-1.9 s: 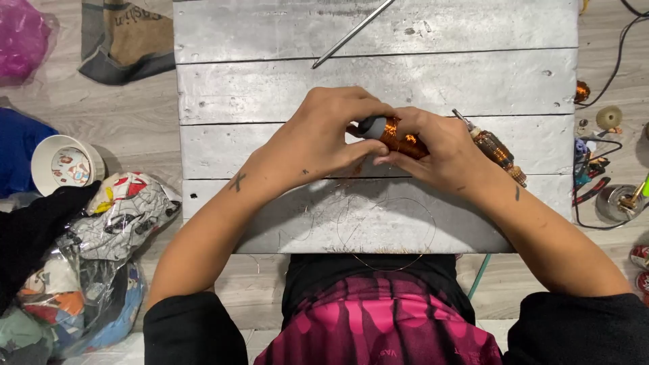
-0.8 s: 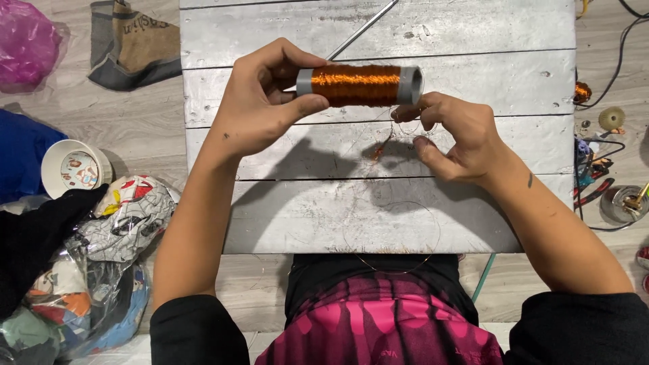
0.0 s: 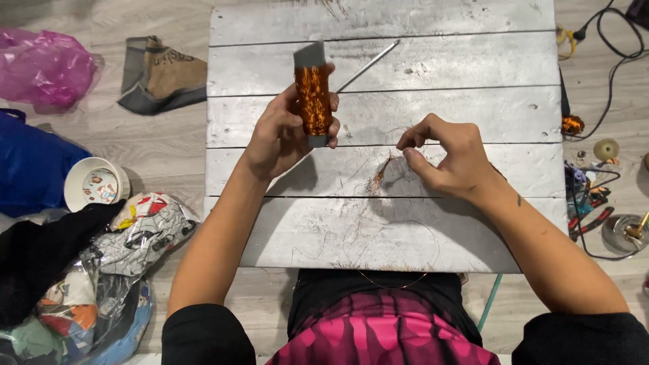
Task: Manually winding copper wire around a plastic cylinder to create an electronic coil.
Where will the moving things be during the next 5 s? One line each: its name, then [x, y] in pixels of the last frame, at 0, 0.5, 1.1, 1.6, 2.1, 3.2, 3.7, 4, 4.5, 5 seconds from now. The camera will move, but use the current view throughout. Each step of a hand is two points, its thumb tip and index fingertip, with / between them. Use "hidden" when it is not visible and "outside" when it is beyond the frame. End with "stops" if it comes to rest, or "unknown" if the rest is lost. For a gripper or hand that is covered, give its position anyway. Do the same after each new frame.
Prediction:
gray plastic cylinder wound with copper wire: [313, 95] [215, 74] [9, 66] [308, 92] [317, 101] [331, 142] [317, 61] [338, 71] [334, 111] [336, 88]
tangle of thin copper wire: [379, 175] [379, 175] [379, 175] [391, 175] [403, 175] [417, 189] [383, 192] [380, 196] [386, 144] [386, 135]
left hand: [299, 128]/[333, 68] [236, 68]/[236, 63] outside/[13, 25] [338, 104]/[324, 106] [342, 135]/[339, 103] [345, 161]/[330, 119] [335, 67]/[327, 54] [354, 84]/[348, 57] [348, 129]/[329, 96] [356, 101]/[350, 74]
right hand: [411, 155]/[416, 147] [419, 148]/[426, 142] [434, 131]/[438, 127] [337, 146]/[334, 73] [377, 118]/[363, 131] [359, 112]/[357, 125] [359, 88]/[349, 109] [359, 91]/[354, 114] [363, 108]/[362, 125] [360, 106]/[360, 130]

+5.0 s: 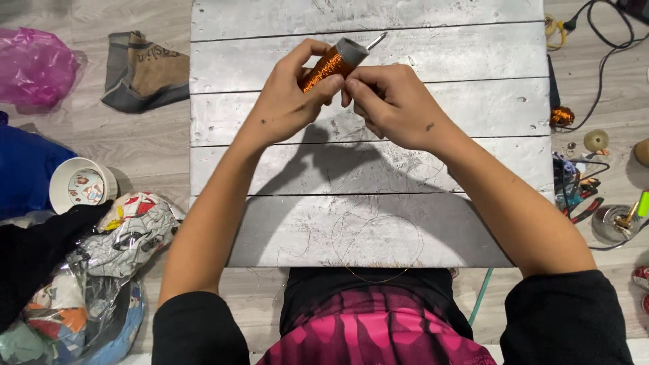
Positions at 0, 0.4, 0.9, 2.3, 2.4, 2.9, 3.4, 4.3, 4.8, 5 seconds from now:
gray plastic cylinder wound with copper wire: [324, 71] [296, 72] [272, 78] [301, 91] [302, 89] [302, 88] [305, 95] [297, 91] [303, 93] [305, 95]
tangle of thin copper wire: [376, 116] [377, 108] [350, 93] [374, 100] [373, 100] [369, 102] [373, 106] [386, 96] [376, 99] [379, 98]
left hand: [345, 83]/[338, 59] [321, 76]/[319, 75] [312, 89]/[301, 68] [338, 104]/[328, 87] [338, 102]/[328, 92] [341, 102]/[330, 85] [342, 97]/[329, 93] [334, 89]/[322, 84] [342, 102]/[332, 89] [340, 106]/[334, 94]
right hand: [349, 88]/[349, 113] [346, 116]/[343, 111] [356, 97]/[343, 81] [359, 98]/[356, 99] [351, 92]/[360, 103] [358, 112]/[354, 98] [349, 110]/[364, 100] [349, 101]/[360, 107] [354, 95]/[361, 90] [355, 85]/[358, 82]

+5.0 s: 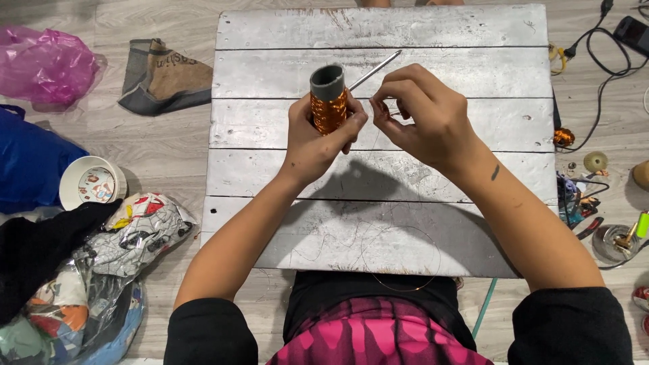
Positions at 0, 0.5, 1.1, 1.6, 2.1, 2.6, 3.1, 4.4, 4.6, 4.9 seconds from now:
gray plastic cylinder wound with copper wire: [330, 106] [335, 114] [321, 105] [318, 101] [320, 115] [326, 117] [331, 123] [346, 159] [348, 165] [354, 176]
tangle of thin copper wire: [396, 114] [402, 114] [396, 108] [408, 102] [413, 117] [415, 126] hidden [416, 133] stops
left hand: [363, 119]/[357, 107] [368, 120]/[361, 107] [358, 116]/[348, 104] [356, 117]/[345, 99] [363, 126]/[351, 111] [367, 127]/[356, 114] [371, 131]/[355, 114] [375, 144]/[366, 136] [372, 146]/[365, 142] [372, 152]/[367, 153]
right hand: [377, 100]/[381, 97] [378, 115]/[373, 99] [371, 122]/[375, 129] [377, 117]/[379, 120] [383, 111]/[391, 107] [382, 119]/[384, 116] [378, 129]/[381, 129] [385, 141]/[368, 108] [391, 142]/[371, 111] [394, 148]/[367, 123]

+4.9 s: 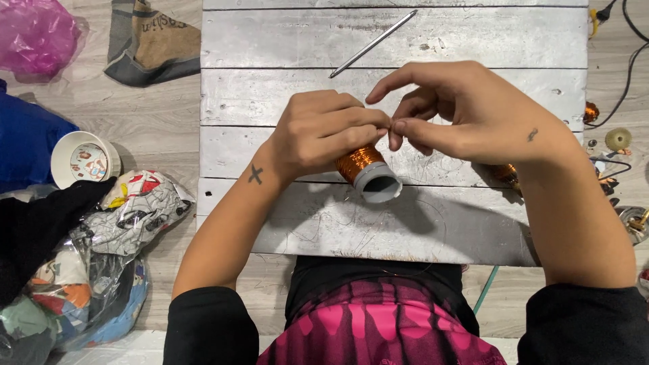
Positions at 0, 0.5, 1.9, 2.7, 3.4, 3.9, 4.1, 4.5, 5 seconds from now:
gray plastic cylinder wound with copper wire: [359, 162] [342, 111] [337, 134] [342, 128] [307, 90] [315, 83] [330, 86] [351, 110] [356, 123]
tangle of thin copper wire: [434, 116] [436, 119] [440, 124] [436, 116] [426, 105] [435, 98] [425, 93] hidden hidden
left hand: [380, 135]/[374, 136] [378, 124]/[370, 105] [376, 145]/[370, 132] [377, 146]/[373, 106] [340, 108]/[335, 77] [344, 81]/[352, 61] [354, 79]/[354, 60] [389, 113]/[394, 97] [383, 135]/[387, 130]
right hand: [406, 131]/[375, 101] [403, 134]/[395, 122] [397, 141]/[396, 130] [390, 120]/[389, 112] [385, 97]/[384, 89] [393, 82]/[394, 75] [402, 72]/[402, 69] [408, 103]/[403, 107] [403, 117]/[398, 133]

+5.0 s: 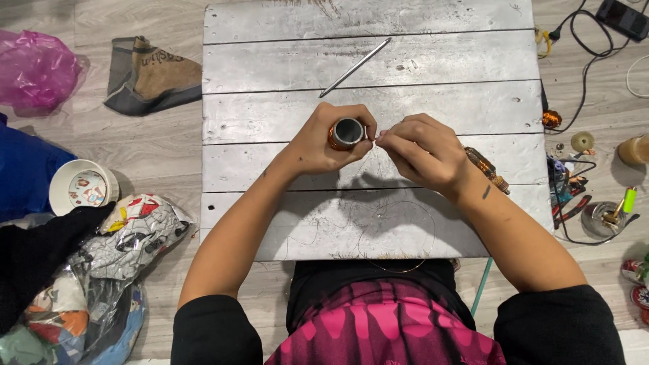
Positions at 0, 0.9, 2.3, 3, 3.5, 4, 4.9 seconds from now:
tangle of thin copper wire: hidden [405, 135] [396, 151] [398, 147] [392, 135] [402, 137] [396, 137]
left hand: [369, 144]/[372, 139] [371, 136]/[369, 134] [371, 133]/[373, 130] [370, 130]/[366, 130] [371, 125]/[369, 112] [367, 123]/[361, 112] [372, 125]/[368, 112]
right hand: [384, 126]/[382, 139] [389, 126]/[394, 123] [384, 129]/[380, 124] [381, 130]/[379, 118] [373, 136]/[372, 122] [381, 127]/[379, 118] [374, 128]/[383, 124]

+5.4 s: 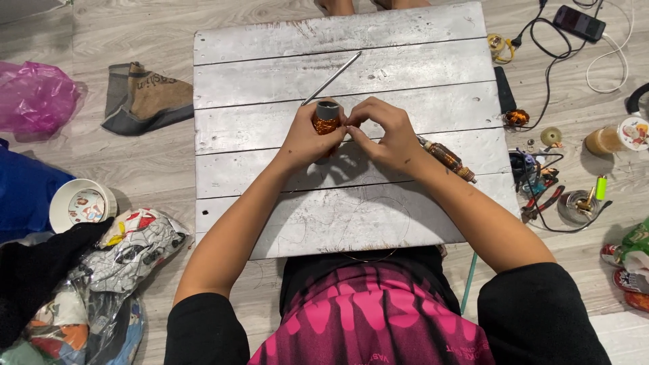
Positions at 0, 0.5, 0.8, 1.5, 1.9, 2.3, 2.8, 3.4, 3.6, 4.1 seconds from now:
tangle of thin copper wire: [368, 139] [369, 147] [368, 142] [366, 142] [365, 142] [364, 142] [363, 149] [353, 130] [357, 127] [362, 143]
left hand: [346, 130]/[342, 124] [345, 130]/[345, 122] [344, 128]/[347, 123] [344, 124]/[347, 126] [346, 122]/[346, 126] [347, 127]/[348, 126] [350, 135]/[353, 136] [344, 118]/[345, 120] [344, 117]/[347, 121] [348, 130]/[351, 123]
right hand: [347, 126]/[347, 124] [361, 119]/[353, 115] [355, 128]/[352, 122] [352, 124]/[355, 123] [356, 117]/[353, 123] [359, 122]/[352, 135] [358, 143]/[357, 146] [349, 124]/[352, 122] [353, 118]/[353, 119] [359, 128]/[356, 125]

